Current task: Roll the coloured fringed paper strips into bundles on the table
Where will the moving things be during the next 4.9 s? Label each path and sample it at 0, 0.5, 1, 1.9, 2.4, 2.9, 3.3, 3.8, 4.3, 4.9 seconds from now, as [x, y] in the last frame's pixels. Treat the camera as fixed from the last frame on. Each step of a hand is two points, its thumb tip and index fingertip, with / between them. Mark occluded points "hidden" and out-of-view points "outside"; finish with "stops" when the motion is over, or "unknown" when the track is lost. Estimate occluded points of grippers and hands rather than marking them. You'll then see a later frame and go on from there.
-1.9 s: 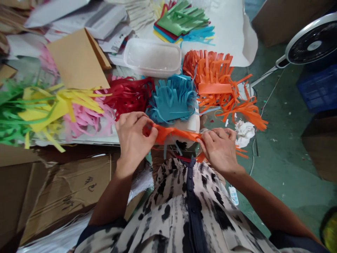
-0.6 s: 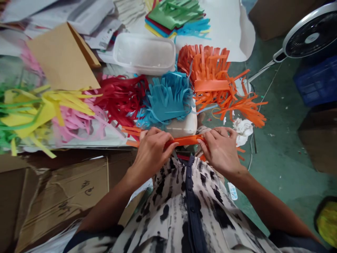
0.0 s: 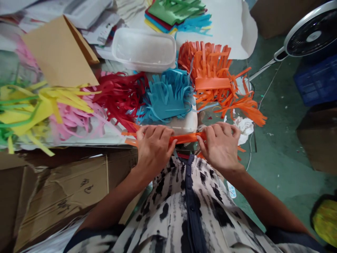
orange fringed paper strip: [184, 138] [180, 138] [193, 136] [187, 138] [187, 137] [180, 137] [191, 137] [189, 136] [188, 135] [186, 135]
left hand: [176, 138]/[176, 136] [155, 143]/[163, 145] [186, 142]/[189, 142] [175, 139]/[173, 140] [175, 135]/[174, 134] [156, 136]/[162, 137] [186, 141]/[185, 141] [183, 136]/[180, 137] [176, 134]/[174, 136] [173, 142]/[178, 137]
right hand: [200, 135]/[201, 134] [210, 146]/[202, 140] [202, 141]/[198, 140] [203, 137]/[204, 140] [203, 135]/[202, 133] [205, 145]/[198, 139] [200, 142]/[198, 141] [198, 135]/[198, 135] [198, 133]/[201, 135] [199, 139]/[191, 139]

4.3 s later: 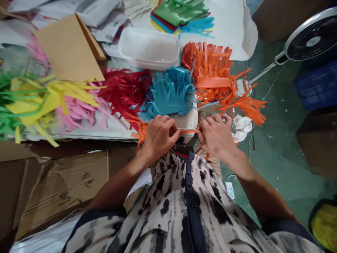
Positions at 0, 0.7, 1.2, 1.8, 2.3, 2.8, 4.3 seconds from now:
orange fringed paper strip: [188, 131] [186, 131] [187, 128] [191, 135] [201, 125] [181, 119] [183, 111]
left hand: [177, 129]/[174, 132] [173, 137]/[179, 133] [184, 132]/[182, 134] [209, 123]/[202, 125] [218, 95]/[209, 101] [188, 89]/[182, 96] [193, 97]/[192, 95]
right hand: [198, 129]/[201, 132] [198, 136]/[191, 136] [194, 126]/[189, 131] [213, 109]/[207, 109] [219, 78]/[211, 85] [178, 63]/[182, 76] [197, 92]/[191, 91]

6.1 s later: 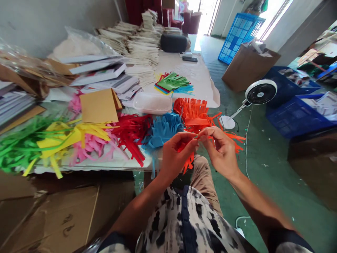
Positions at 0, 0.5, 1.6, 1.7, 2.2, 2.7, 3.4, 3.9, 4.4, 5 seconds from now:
orange fringed paper strip: [191, 150] [193, 152] [208, 146] [220, 145] [254, 106] [237, 105] [214, 127] [207, 125] stops
orange paper tassels on a string: [235, 141] [235, 141] [235, 141] [235, 141] [226, 137] [218, 117] [208, 122] [203, 123] stops
left hand: [198, 141]/[196, 139] [196, 141]/[196, 142] [210, 148]/[211, 152] [216, 154]/[217, 157] [207, 138]/[208, 138] [205, 112]/[205, 114] [200, 129]/[202, 130] [171, 126]/[172, 126] [158, 146]/[161, 144] [158, 139]/[159, 140]
right hand: [202, 136]/[198, 138] [199, 140]/[198, 143] [212, 145]/[205, 141] [230, 136]/[220, 138] [233, 118]/[225, 109] [240, 109]/[235, 98] [215, 144]/[205, 138] [189, 139]/[186, 140] [171, 142]/[171, 141] [167, 138]/[163, 132]

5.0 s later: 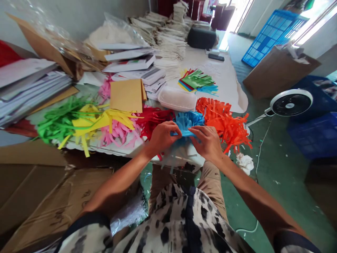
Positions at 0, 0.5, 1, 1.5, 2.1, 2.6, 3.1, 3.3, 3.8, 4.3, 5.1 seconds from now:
blue fringed paper strip: [185, 132] [182, 127] [182, 128] [181, 128] [181, 126] [189, 123] [221, 133] [255, 143] [287, 194] [261, 205] [213, 161]
left hand: [180, 136]/[181, 137] [176, 127]/[175, 126] [177, 132]/[178, 131] [177, 133]/[179, 133] [176, 130]/[177, 128] [170, 122]/[171, 122] [169, 121]/[177, 118] [189, 131]/[194, 126] [231, 161]/[223, 159] [232, 171]/[218, 164] [205, 175]/[208, 153]
right hand: [190, 136]/[187, 130] [189, 132]/[186, 133] [189, 130]/[187, 132] [188, 130]/[186, 131] [188, 129]/[186, 130] [204, 117]/[203, 119] unknown

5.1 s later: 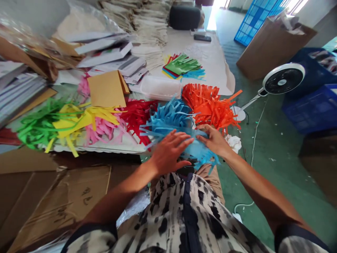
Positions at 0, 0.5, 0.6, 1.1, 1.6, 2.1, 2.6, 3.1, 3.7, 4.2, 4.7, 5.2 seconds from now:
blue fringed paper strip: [194, 145] [194, 142] [195, 143] [194, 143] [195, 150] [194, 149] [193, 147] [196, 146] [195, 144] [195, 142] [196, 142] [186, 143]
left hand: [191, 160]/[192, 138] [195, 155]/[194, 146] [196, 156]/[194, 146] [188, 153]/[194, 147] [187, 159]/[189, 158] [185, 144]/[180, 147] [185, 140]/[181, 143] [189, 143]/[193, 139] [187, 152]/[191, 149] [185, 154]/[191, 150] [185, 156]/[191, 152] [168, 149]/[167, 151]
right hand: [196, 136]/[196, 129] [195, 160]/[194, 148] [197, 157]/[195, 148] [196, 158]/[194, 147] [206, 162]/[199, 158] [203, 149]/[206, 152] [202, 146]/[208, 151] [202, 146]/[209, 151] [202, 152]/[200, 150] [208, 155]/[198, 151] [210, 154]/[201, 150] [204, 155]/[196, 151]

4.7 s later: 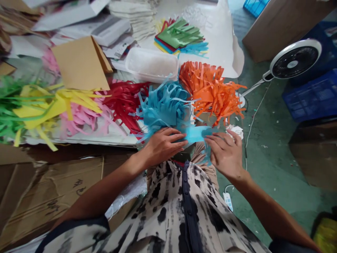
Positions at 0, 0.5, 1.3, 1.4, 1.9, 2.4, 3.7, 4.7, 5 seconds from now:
blue fringed paper strip: [195, 134] [183, 134] [191, 128] [191, 128] [190, 128] [189, 126] [189, 142] [192, 142] [188, 141]
left hand: [182, 149]/[188, 144] [162, 141]/[162, 143] [184, 137]/[185, 137] [185, 136]/[184, 137] [181, 139]/[184, 134] [186, 135]/[185, 131] [180, 146]/[179, 146] [182, 140]/[186, 138] [166, 143]/[176, 146]
right hand: [209, 147]/[200, 142] [203, 147]/[194, 143] [194, 140]/[193, 137] [192, 140]/[192, 136] [195, 137]/[192, 136] [191, 134]/[189, 135] [201, 147]/[200, 147] [199, 142]/[196, 139] [207, 150]/[198, 146]

